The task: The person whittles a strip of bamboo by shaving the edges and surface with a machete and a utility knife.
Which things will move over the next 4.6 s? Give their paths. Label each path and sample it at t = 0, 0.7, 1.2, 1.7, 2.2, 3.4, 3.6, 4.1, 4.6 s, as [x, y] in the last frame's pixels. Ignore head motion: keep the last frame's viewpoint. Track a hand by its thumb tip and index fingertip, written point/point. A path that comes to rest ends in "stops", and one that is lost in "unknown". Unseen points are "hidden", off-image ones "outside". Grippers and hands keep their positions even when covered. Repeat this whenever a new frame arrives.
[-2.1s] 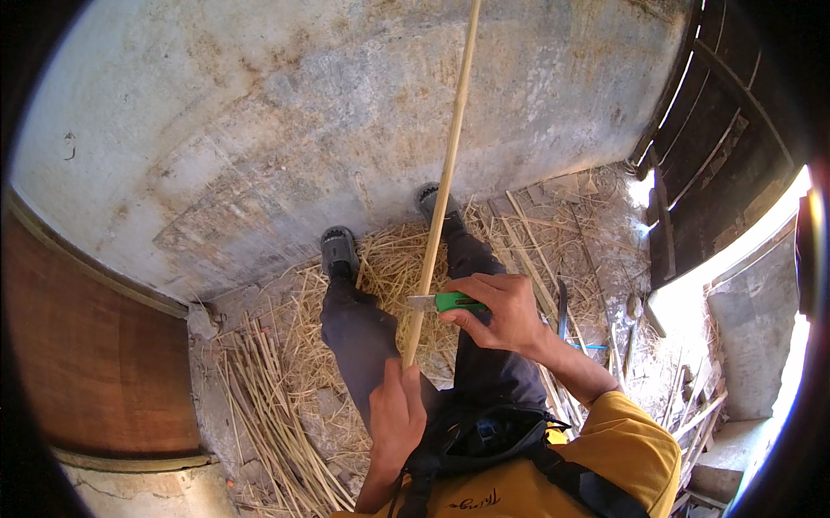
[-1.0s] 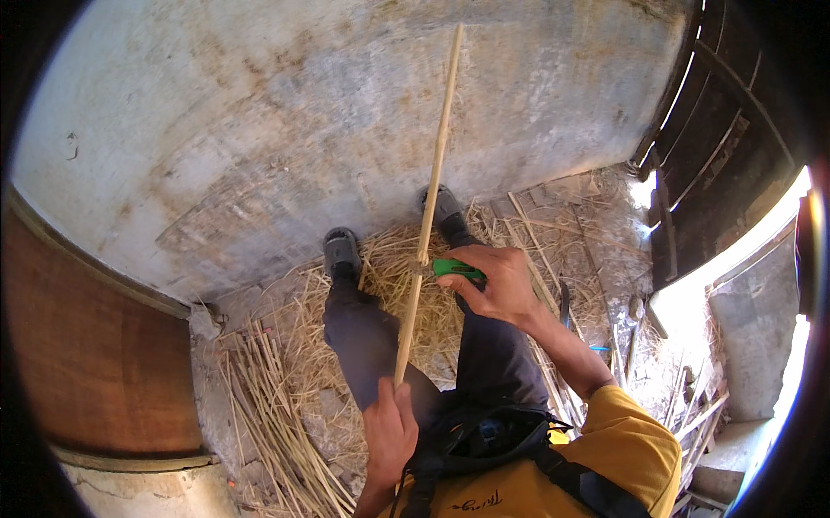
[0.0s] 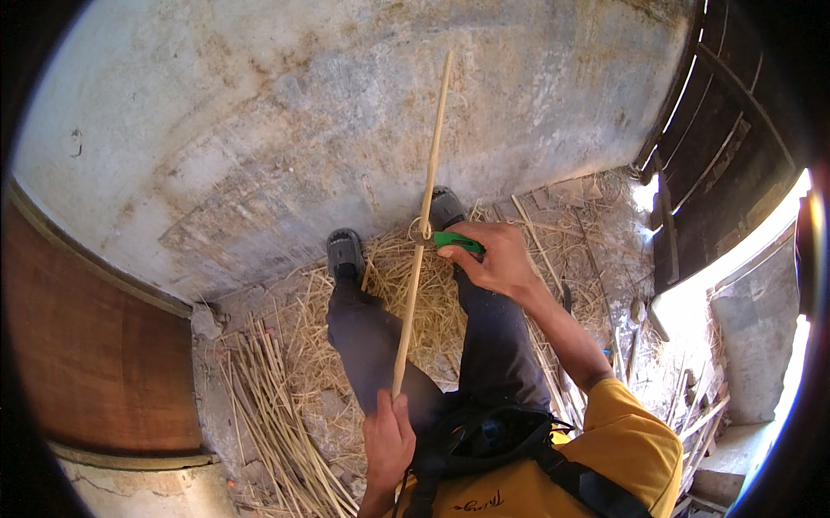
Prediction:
long flat bamboo strip: [421, 238] [430, 259] [451, 251] [452, 246] [449, 257] [451, 271] [450, 277] stops
green utility knife: [449, 240] [500, 193] [502, 213] [494, 248] [504, 247] [506, 245] [504, 228] [518, 176] [512, 170]
left hand: [402, 398]/[397, 403] [399, 410]/[393, 416] [391, 408]/[373, 399] [424, 351]/[414, 332] [412, 351]/[420, 350] [411, 364]/[423, 367] [410, 364]/[422, 350] [383, 374]/[419, 343] [419, 383]/[430, 351]
right hand: [444, 251]/[450, 235] [486, 182]/[470, 185] [470, 225]/[459, 210] [451, 272]/[443, 254] [457, 272]/[452, 252] [461, 271]/[449, 244] [466, 247]/[455, 223] [494, 172]/[477, 161] [485, 163]/[468, 157]

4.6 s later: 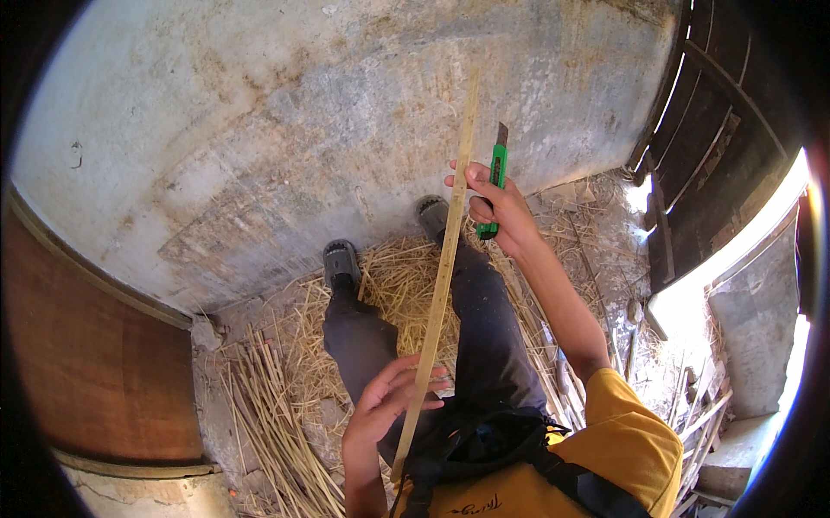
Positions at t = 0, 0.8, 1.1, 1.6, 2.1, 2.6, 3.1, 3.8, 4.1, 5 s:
long flat bamboo strip: [442, 285] [433, 278] [422, 290] [422, 305] [426, 315] [427, 324] [430, 334] [427, 335] [432, 335] [436, 336]
green utility knife: [497, 177] [492, 191] [477, 220] [490, 234] [504, 233] [519, 220] [537, 183] [537, 184] [543, 183] [544, 181]
left hand: [411, 387]/[422, 355] [404, 389]/[401, 362] [409, 350]/[397, 319] [420, 323]/[421, 312] [425, 327]/[425, 319] [428, 315]/[431, 310] [436, 318]/[439, 318] [430, 315]/[438, 317] [422, 318]/[436, 313] [443, 330]/[453, 325]
right hand: [470, 172]/[454, 167] [464, 192]/[450, 187] [441, 237]/[427, 228] [442, 264]/[430, 244] [451, 259]/[447, 247] [463, 238]/[457, 218] [478, 197]/[476, 178] [484, 203]/[486, 193] [492, 198]/[492, 187] [497, 189]/[497, 176]

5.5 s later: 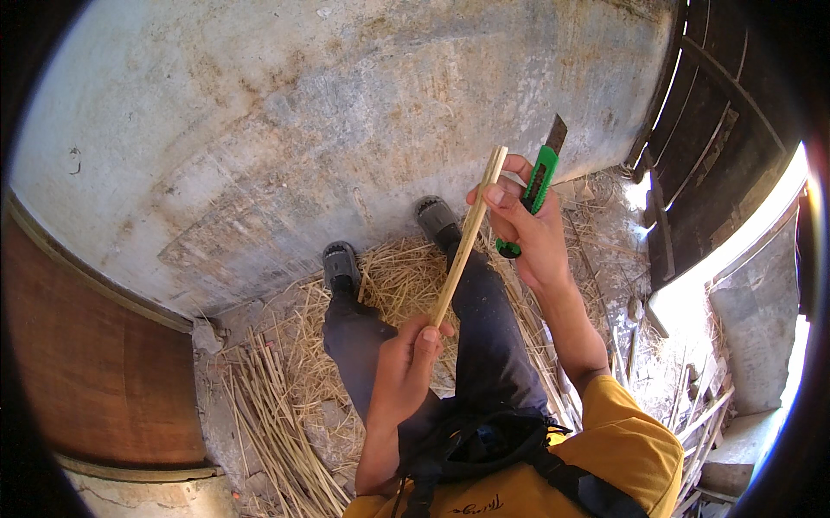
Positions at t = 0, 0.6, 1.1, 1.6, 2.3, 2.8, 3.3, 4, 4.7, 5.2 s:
long flat bamboo strip: [429, 337] [424, 337] [418, 329] [415, 329] [413, 337] [419, 370] [409, 352] [391, 348] [398, 340] [408, 332]
green utility knife: [538, 181] [538, 194] [457, 315] [453, 316] [454, 309] [529, 186] [509, 228] [565, 214] [537, 253] [463, 330]
left hand: [433, 327]/[448, 328] [434, 329]/[442, 335] [423, 324]/[432, 331] [420, 330]/[426, 336] [421, 337]/[427, 337] [427, 373]/[423, 373] [420, 351]/[412, 351] [406, 342]/[393, 330] [414, 334]/[401, 321] [415, 336]/[406, 317]
right hand: [489, 192]/[492, 167] [495, 207]/[499, 183] [450, 335]/[457, 303] [447, 335]/[452, 302] [450, 319]/[459, 291] [523, 171]/[512, 177] [474, 248]/[467, 239] [557, 211]/[577, 188] [542, 249]/[516, 252] [461, 341]/[457, 320]

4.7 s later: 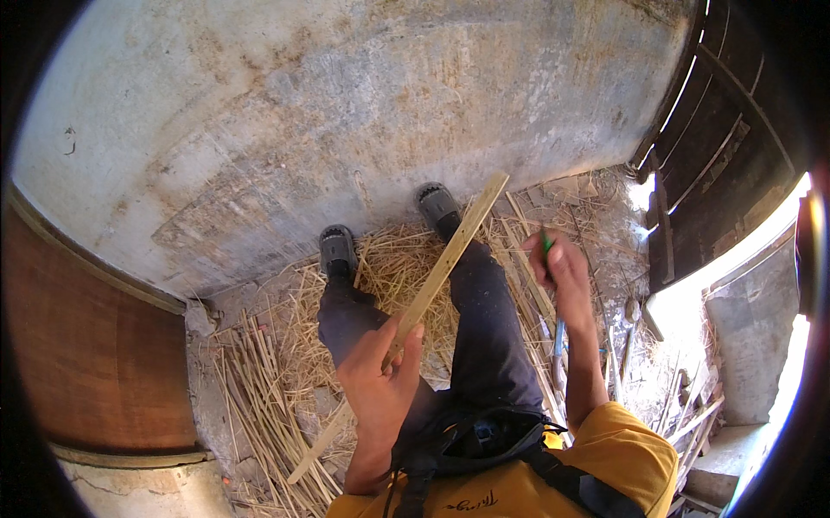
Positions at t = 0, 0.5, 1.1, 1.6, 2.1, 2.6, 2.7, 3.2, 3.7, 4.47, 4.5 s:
long flat bamboo strip: [399, 334] [411, 326] [417, 328] [413, 331] [405, 325] [409, 325] [410, 325] [406, 325] [390, 315] [406, 317] [406, 317]
green utility knife: [547, 250] [467, 326] [464, 328] [465, 330] [461, 325] [460, 323] [460, 323] [457, 319] [445, 307] stops
left hand: [416, 329]/[403, 315] [417, 331]/[408, 310] [425, 338]/[414, 317] [417, 337]/[409, 329] [409, 331]/[399, 322] [408, 333]/[409, 335] [408, 334]/[410, 338] [415, 329]/[410, 329] [399, 318]/[391, 313] [412, 330]/[401, 316] [411, 329]/[401, 315]
right hand: [554, 247]/[525, 247] [465, 338]/[460, 316] [460, 340]/[458, 321] [458, 342]/[467, 324] [457, 335]/[466, 318] [455, 334]/[456, 320] [453, 334]/[455, 321] [450, 331]/[458, 314] [443, 321]/[451, 304] [439, 331]/[439, 301] [438, 331]/[440, 300]

